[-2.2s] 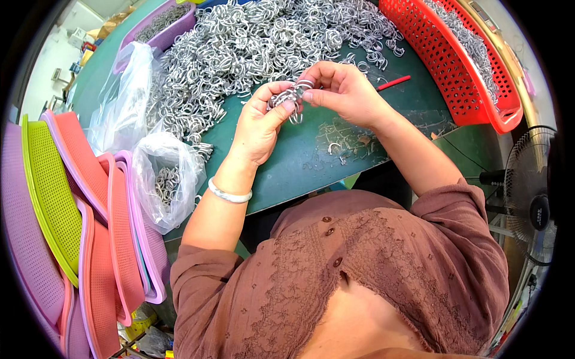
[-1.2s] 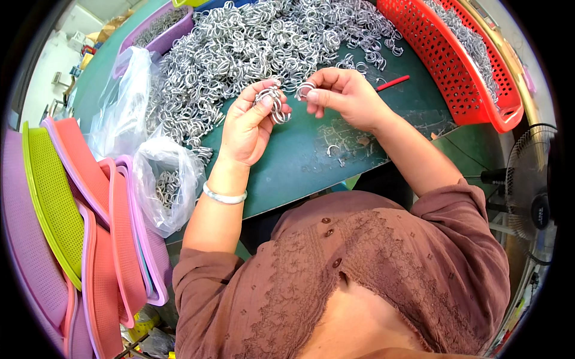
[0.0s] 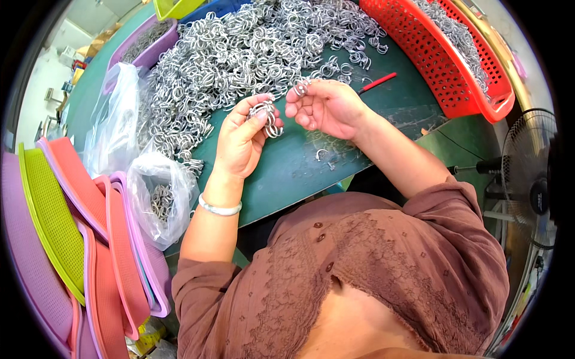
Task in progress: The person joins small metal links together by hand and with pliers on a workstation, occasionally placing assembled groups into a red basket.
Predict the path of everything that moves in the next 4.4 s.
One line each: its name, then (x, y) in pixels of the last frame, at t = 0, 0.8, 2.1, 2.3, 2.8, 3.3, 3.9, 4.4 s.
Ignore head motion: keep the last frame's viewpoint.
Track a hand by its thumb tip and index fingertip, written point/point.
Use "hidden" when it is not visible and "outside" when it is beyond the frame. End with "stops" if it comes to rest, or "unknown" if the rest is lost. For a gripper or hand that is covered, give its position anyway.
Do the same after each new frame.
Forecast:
tangled bunch of metal links: (266, 118) (260, 117) (280, 94) (287, 90) (306, 82) (309, 86) (304, 87) (308, 90)
left hand: (261, 111)/(269, 96) (260, 108)/(262, 102) (279, 110)/(267, 84) (280, 105)/(272, 83) (303, 97)/(292, 88) (301, 91)/(299, 91) (285, 85)/(293, 83) (295, 96)/(296, 86)
right hand: (306, 84)/(293, 99) (168, 39)/(177, 41) (290, 86)/(286, 87) (298, 84)/(295, 84) (322, 80)/(317, 80) (319, 80)/(314, 81) (321, 83)/(318, 72) (321, 89)/(315, 68)

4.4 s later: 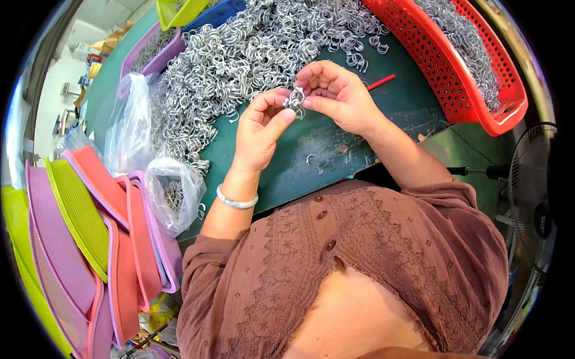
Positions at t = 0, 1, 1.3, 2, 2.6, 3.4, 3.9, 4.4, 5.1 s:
tangled bunch of metal links: (295, 101) (292, 107) (295, 111) (292, 110) (291, 100) (292, 104) (291, 103) (285, 108) (286, 104)
left hand: (283, 107)/(285, 97) (286, 111)/(284, 97) (286, 111)/(290, 108) (273, 101)/(281, 106) (277, 94)/(283, 99) (275, 95)/(286, 90) (267, 94)/(279, 90) (263, 99)/(268, 107) (284, 102)/(281, 97)
right hand: (306, 101)/(300, 81) (307, 99)/(298, 97) (307, 100)/(299, 97) (314, 98)/(307, 94) (314, 102)/(310, 97) (313, 100)/(304, 94) (316, 97)/(310, 92) (302, 92)/(301, 94) (298, 87)/(297, 91)

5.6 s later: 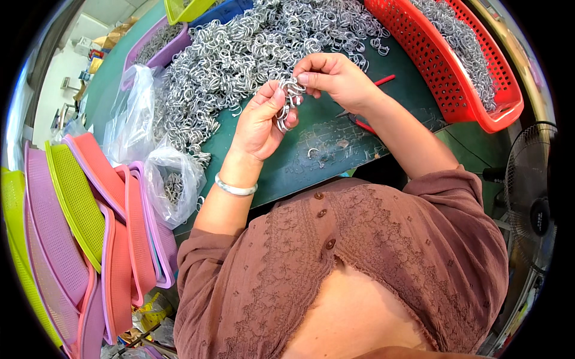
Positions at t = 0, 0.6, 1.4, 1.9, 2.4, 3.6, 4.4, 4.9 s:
tangled bunch of metal links: (288, 99) (285, 97) (286, 94) (282, 93) (282, 93) (286, 89) (279, 103) (277, 104)
left hand: (277, 90)/(287, 87) (278, 87)/(282, 87) (275, 83)/(282, 83) (273, 82)/(280, 82) (269, 82)/(277, 83) (277, 83)/(280, 82) (262, 90)/(270, 86) (262, 93)/(269, 89)
right hand: (301, 78)/(297, 81) (296, 81)/(297, 80) (306, 84)/(292, 62) (297, 86)/(289, 72) (303, 82)/(303, 78) (303, 98)/(303, 97) (302, 99)/(300, 94) (302, 99)/(299, 92)

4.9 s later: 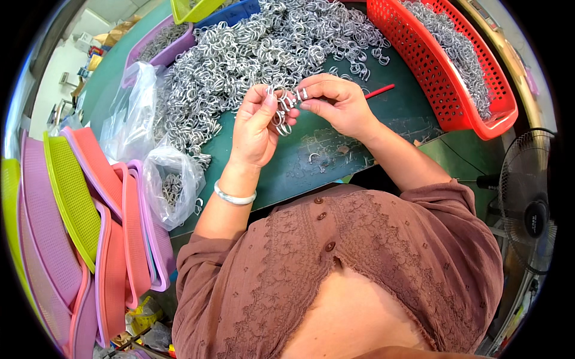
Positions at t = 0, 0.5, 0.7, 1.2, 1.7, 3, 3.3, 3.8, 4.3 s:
tangled bunch of metal links: (282, 108) (284, 105) (287, 106) (287, 111) (293, 106) (291, 99) (291, 101) (291, 100) (295, 94)
small silver metal link piece: (302, 94) (458, 21) hidden hidden hidden hidden hidden hidden hidden
left hand: (268, 96)/(275, 92) (280, 101)/(279, 94) (284, 103)/(283, 95) (279, 99)/(285, 95) (287, 108)/(289, 96) (282, 98)/(291, 94) (280, 99)/(291, 94) (281, 94)/(292, 90) (294, 104)/(296, 91)
right hand: (307, 105)/(304, 97) (455, 23)/(462, 25) (449, 25)/(458, 17) (300, 96)/(295, 95) (309, 89)/(306, 86) (311, 88)/(306, 83) (308, 89)/(304, 85) (309, 88)/(303, 87) (308, 83)/(305, 80)

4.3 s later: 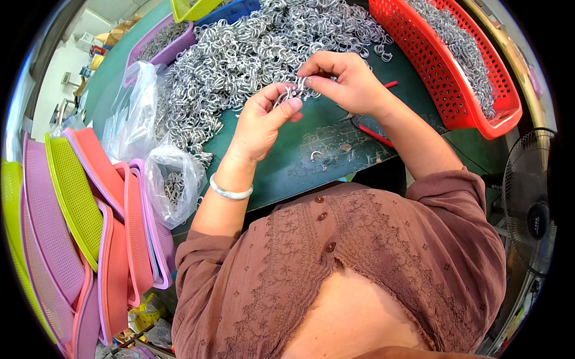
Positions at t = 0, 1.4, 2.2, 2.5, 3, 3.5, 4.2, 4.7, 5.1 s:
tangled bunch of metal links: (296, 92) (291, 92) (299, 96) (301, 93) (302, 96) (297, 87) (290, 91) (292, 96) (297, 103)
left hand: (295, 101)/(297, 88) (295, 101)/(298, 95) (297, 106)/(298, 93) (296, 102)/(295, 88) (297, 105)/(302, 93) (290, 98)/(290, 83) (293, 100)/(290, 86) (296, 106)/(292, 92) (296, 114)/(296, 100)
right hand: (309, 81)/(306, 78) (304, 81)/(301, 79) (315, 86)/(306, 83) (313, 83)/(305, 82) (320, 85)/(311, 88) (310, 80)/(304, 74) (312, 79)/(307, 74) (306, 85)/(304, 90) (306, 83)/(298, 85)

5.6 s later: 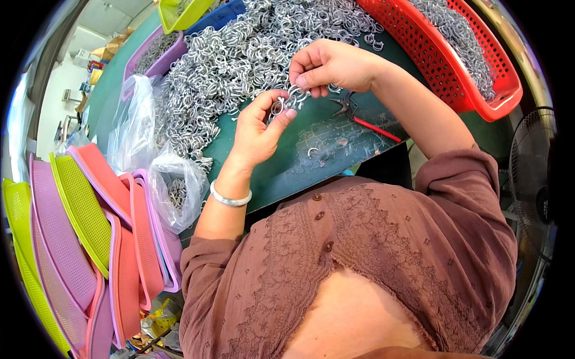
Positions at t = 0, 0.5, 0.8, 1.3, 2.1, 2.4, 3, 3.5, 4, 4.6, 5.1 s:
left hand: (292, 113)/(289, 98) (291, 109)/(294, 96) (293, 108)/(293, 92) (290, 108)/(287, 86) (292, 116)/(288, 99) (296, 119)/(294, 100) (297, 114)/(293, 88) (295, 111)/(289, 88) (287, 110)/(287, 83) (278, 98)/(290, 90) (279, 96)/(295, 92)
right hand: (298, 85)/(299, 86) (306, 89)/(303, 90) (304, 87)/(300, 86) (306, 83)/(302, 83) (307, 84)/(302, 84) (307, 85)/(302, 86) (307, 81)/(304, 84) (308, 77)/(305, 80) (306, 76)/(303, 77) (304, 70)/(301, 72) (306, 70)/(301, 72)

